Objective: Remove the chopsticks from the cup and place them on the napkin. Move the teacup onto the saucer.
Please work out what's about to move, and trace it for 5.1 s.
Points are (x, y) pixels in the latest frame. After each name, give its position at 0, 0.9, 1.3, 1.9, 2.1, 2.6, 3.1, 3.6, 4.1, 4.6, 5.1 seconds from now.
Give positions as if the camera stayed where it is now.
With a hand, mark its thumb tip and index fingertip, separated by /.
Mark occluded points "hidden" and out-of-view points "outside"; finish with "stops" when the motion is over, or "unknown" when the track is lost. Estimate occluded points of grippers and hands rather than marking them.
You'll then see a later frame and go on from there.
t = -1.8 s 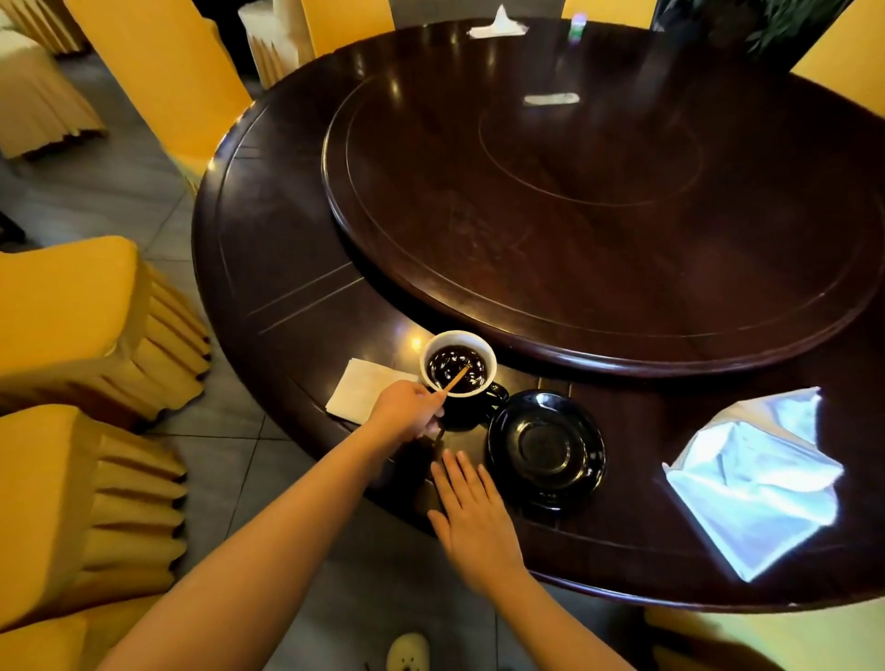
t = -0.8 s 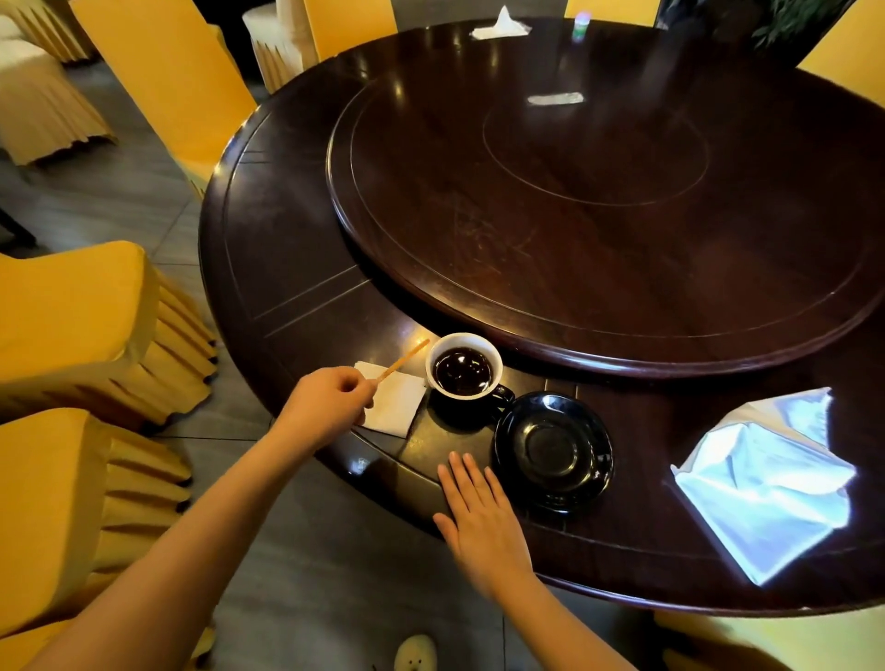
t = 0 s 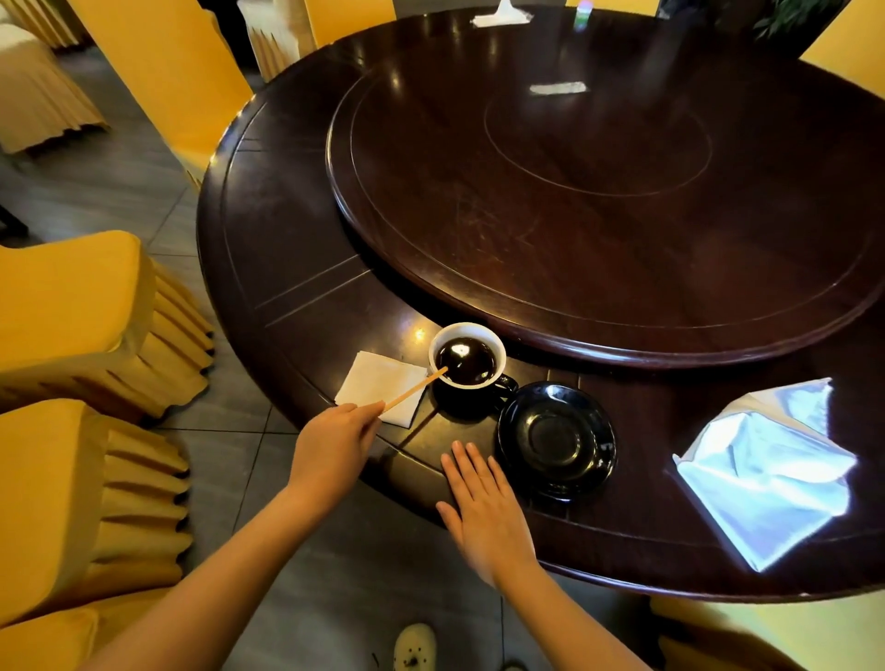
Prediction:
wooden chopstick: (412, 390) (378, 411) stops
black teacup with white interior: (467, 367) (467, 367) (467, 367) (467, 367) (468, 367) (468, 365) (523, 357) (562, 421) (553, 433) (558, 432) (564, 434)
left hand: (376, 422)/(379, 402) (367, 441)/(366, 444) (407, 456)/(405, 435) (453, 477)/(439, 437) stops
right hand: (444, 495)/(452, 463) (443, 502)/(451, 459) (442, 501)/(450, 456) (513, 395)/(523, 374) (501, 388)/(508, 380) (501, 383)/(496, 376) (565, 385)/(559, 386) (607, 447)/(607, 451) (602, 455)/(591, 443) (607, 449)/(607, 451) (626, 452)/(625, 439)

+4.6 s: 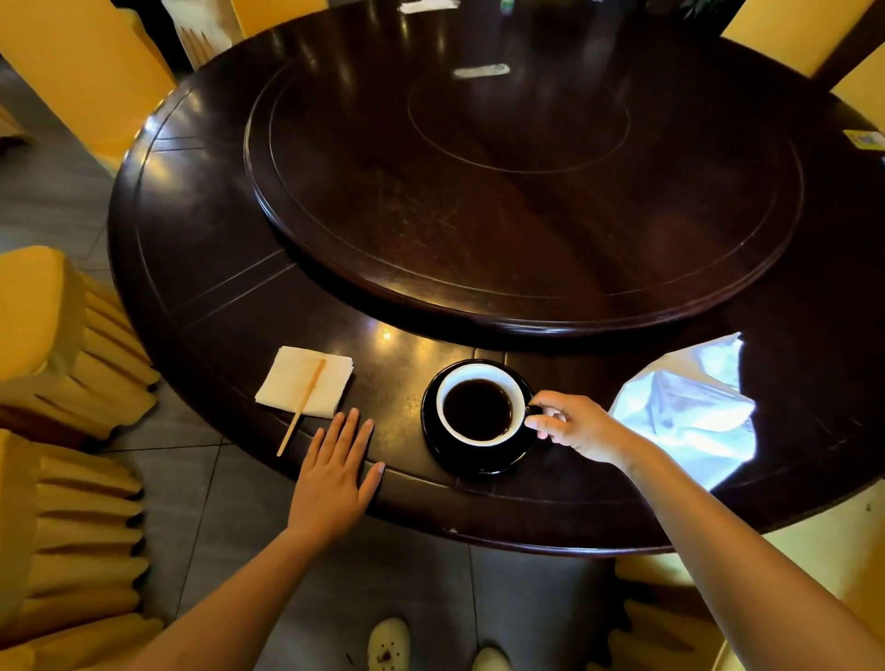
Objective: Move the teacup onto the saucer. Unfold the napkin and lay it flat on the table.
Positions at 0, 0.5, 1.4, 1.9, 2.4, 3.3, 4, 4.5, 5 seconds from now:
white cloth napkin: (689, 408) (689, 408) (676, 412) (676, 462) (751, 471) outside outside outside (871, 434)
left hand: (378, 457)/(360, 418) (378, 458)/(362, 419) (506, 536)/(488, 500) (681, 449)/(668, 445) (815, 407)/(814, 429) outside outside outside outside
right hand: (525, 420)/(524, 420) (544, 420)/(544, 408) (654, 475)/(666, 468) (681, 475)/(707, 496) (844, 426)/(828, 433) outside outside outside outside

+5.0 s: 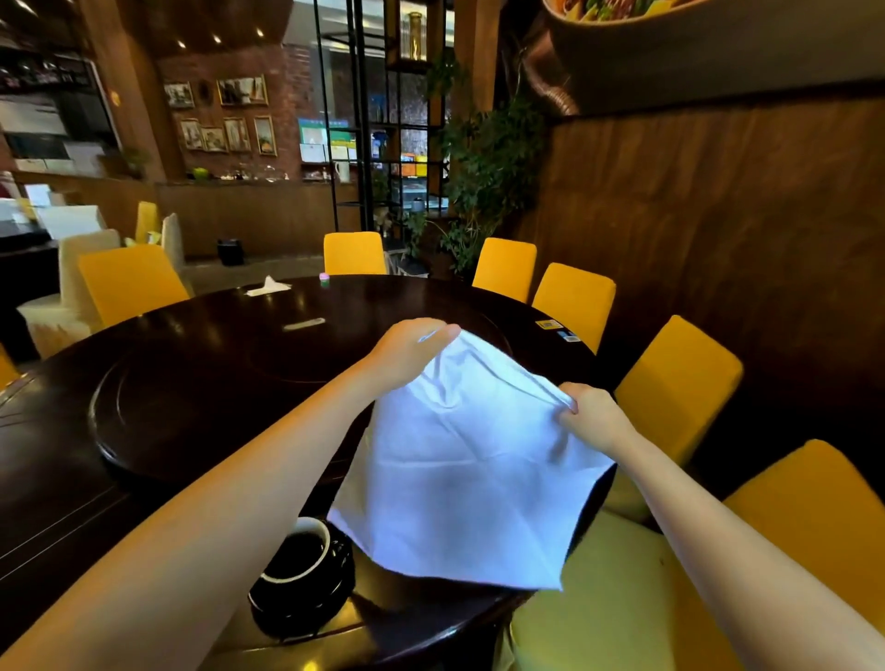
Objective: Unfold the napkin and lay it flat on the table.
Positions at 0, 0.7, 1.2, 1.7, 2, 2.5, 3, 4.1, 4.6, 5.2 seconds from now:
white cloth napkin: (467, 463) (481, 445) (476, 422) (559, 422) (552, 449) (466, 457) (447, 447) stops
left hand: (457, 325)/(438, 356) (529, 355)/(517, 335) (446, 311)/(448, 321) (536, 343)/(546, 349) (491, 365)/(491, 387) (392, 386)/(381, 406) (359, 389)/(349, 374) (405, 419)/(388, 416) (390, 457)/(365, 448) (410, 486)/(403, 490)
right hand: (568, 413)/(569, 415) (510, 359)/(515, 369) (574, 380)/(559, 377) (623, 301)/(617, 318) (570, 312)/(567, 319) (466, 344)/(473, 349) (401, 365)/(403, 357) (407, 425)/(397, 415) (483, 424)/(481, 415) (477, 502)/(468, 485)

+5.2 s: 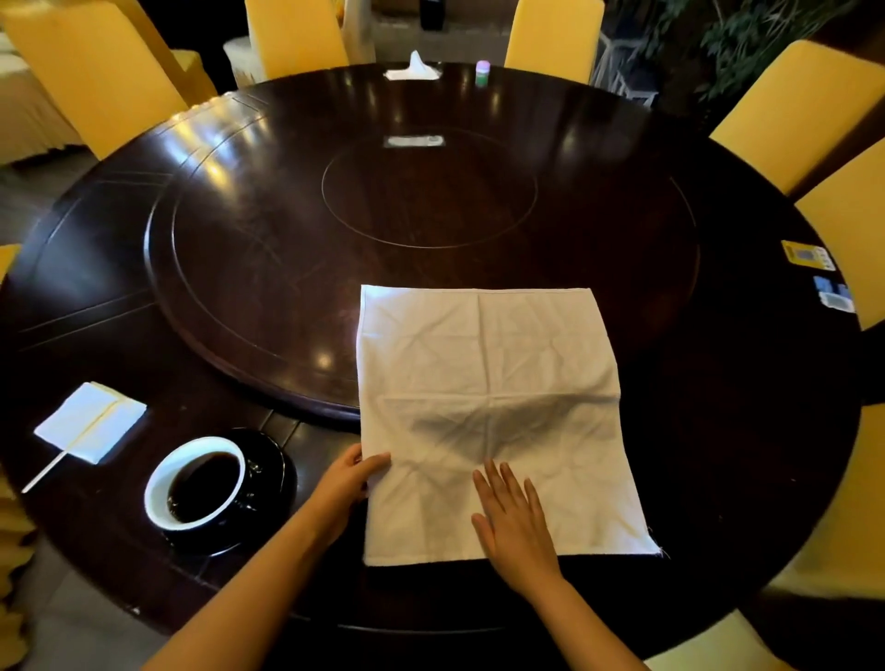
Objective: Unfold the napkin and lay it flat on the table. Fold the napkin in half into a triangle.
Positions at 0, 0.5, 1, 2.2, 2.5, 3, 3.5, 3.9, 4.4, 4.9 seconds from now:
white cloth napkin: (491, 418) (486, 417) (486, 417) (468, 408) (432, 387) (422, 365) (417, 365) (419, 358) (430, 351) (430, 351)
left hand: (390, 458)/(387, 451) (407, 498)/(396, 463) (409, 504)/(391, 467) (553, 476)/(533, 439) (472, 346)/(475, 348) (365, 302)/(369, 305) (350, 309)/(360, 315) (355, 299)/(357, 306) (414, 320)/(402, 312) (416, 320)/(400, 301)
right hand: (480, 515)/(487, 478) (420, 533)/(422, 497) (612, 511)/(625, 481) (560, 419)/(558, 414) (497, 312)/(481, 318) (376, 273)/(380, 281) (372, 290)/(377, 294) (372, 282)/(370, 285) (453, 331)/(457, 306) (514, 292)/(526, 274)

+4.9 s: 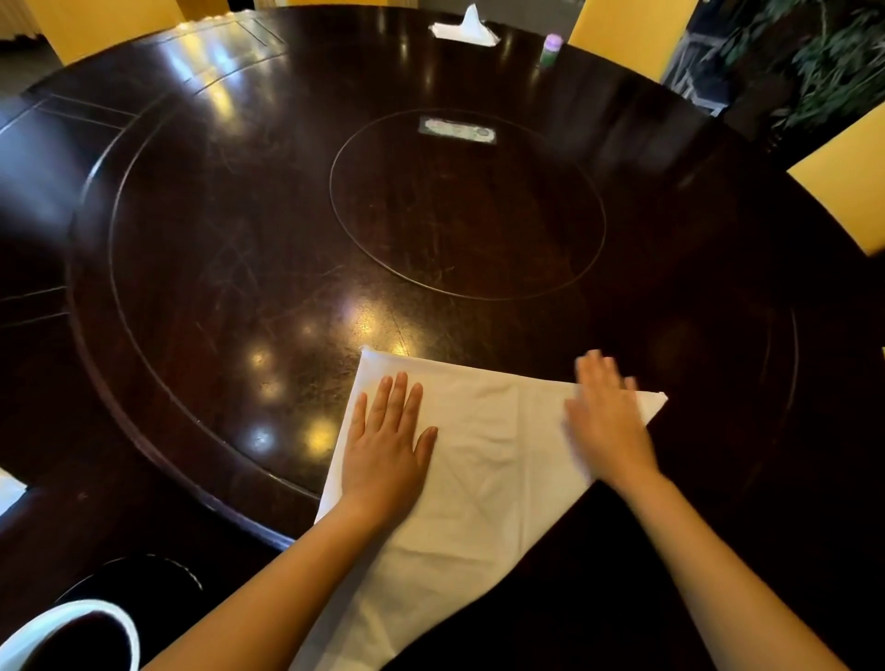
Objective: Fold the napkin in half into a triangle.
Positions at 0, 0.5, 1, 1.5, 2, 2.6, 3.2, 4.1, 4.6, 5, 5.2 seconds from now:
white cloth napkin: (463, 484) (463, 484) (463, 484) (431, 513) (463, 490) (473, 460) (472, 453) (476, 453) (500, 451) (498, 463) (498, 461)
left hand: (434, 424)/(414, 379) (454, 517)/(448, 464) outside/(377, 617) outside (287, 555)/(299, 531) (375, 364)/(366, 386) (367, 364)/(358, 354) (362, 368)/(362, 373) (374, 410)/(374, 395) (373, 414)/(375, 405) (370, 425)/(373, 410)
right hand: (570, 393)/(586, 363) (454, 483)/(447, 436) (457, 493)/(451, 437) (490, 593)/(462, 541) (488, 594)/(478, 551) (506, 566)/(511, 572) (505, 548)/(509, 568) (544, 537)/(544, 549) (470, 576)/(501, 588) (417, 610)/(435, 613) (438, 608)/(455, 619)

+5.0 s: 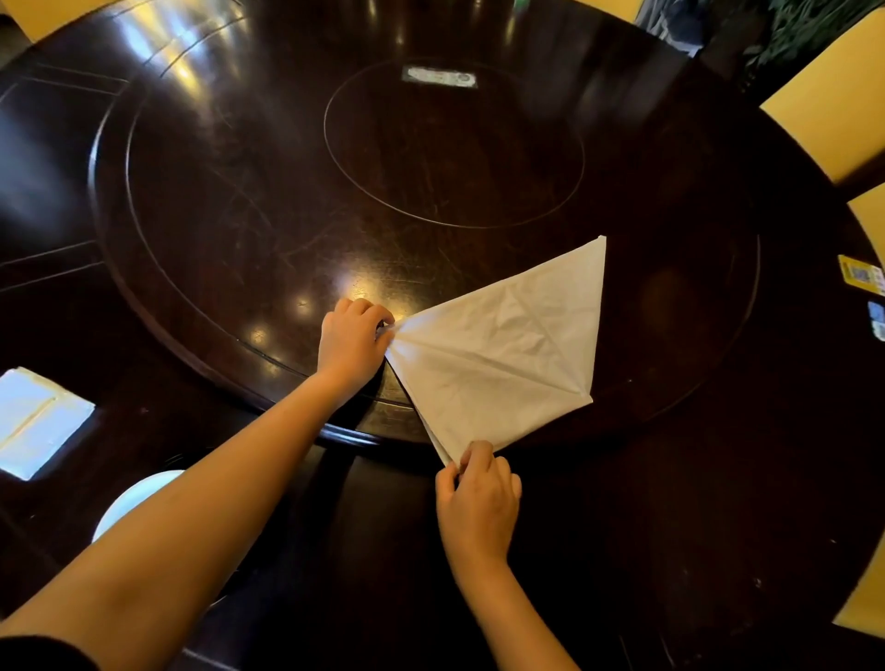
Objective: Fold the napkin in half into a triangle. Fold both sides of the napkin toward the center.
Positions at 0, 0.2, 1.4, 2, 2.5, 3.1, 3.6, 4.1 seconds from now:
white cloth napkin: (501, 351) (501, 350) (536, 506) (563, 557) (563, 557) (563, 557) (563, 557) (555, 566)
left hand: (389, 324)/(389, 318) (387, 333)/(388, 323) (458, 602)/(458, 610) outside/(575, 620) outside/(555, 608) outside/(560, 610) (602, 575)/(604, 529) (584, 440)/(586, 421)
right hand: (442, 473)/(458, 469) (459, 470)/(474, 476) (621, 638)/outside (663, 646)/(653, 607) (614, 545)/(640, 507) (573, 632)/(583, 582) (620, 556)/(635, 533) (633, 548)/(646, 524)

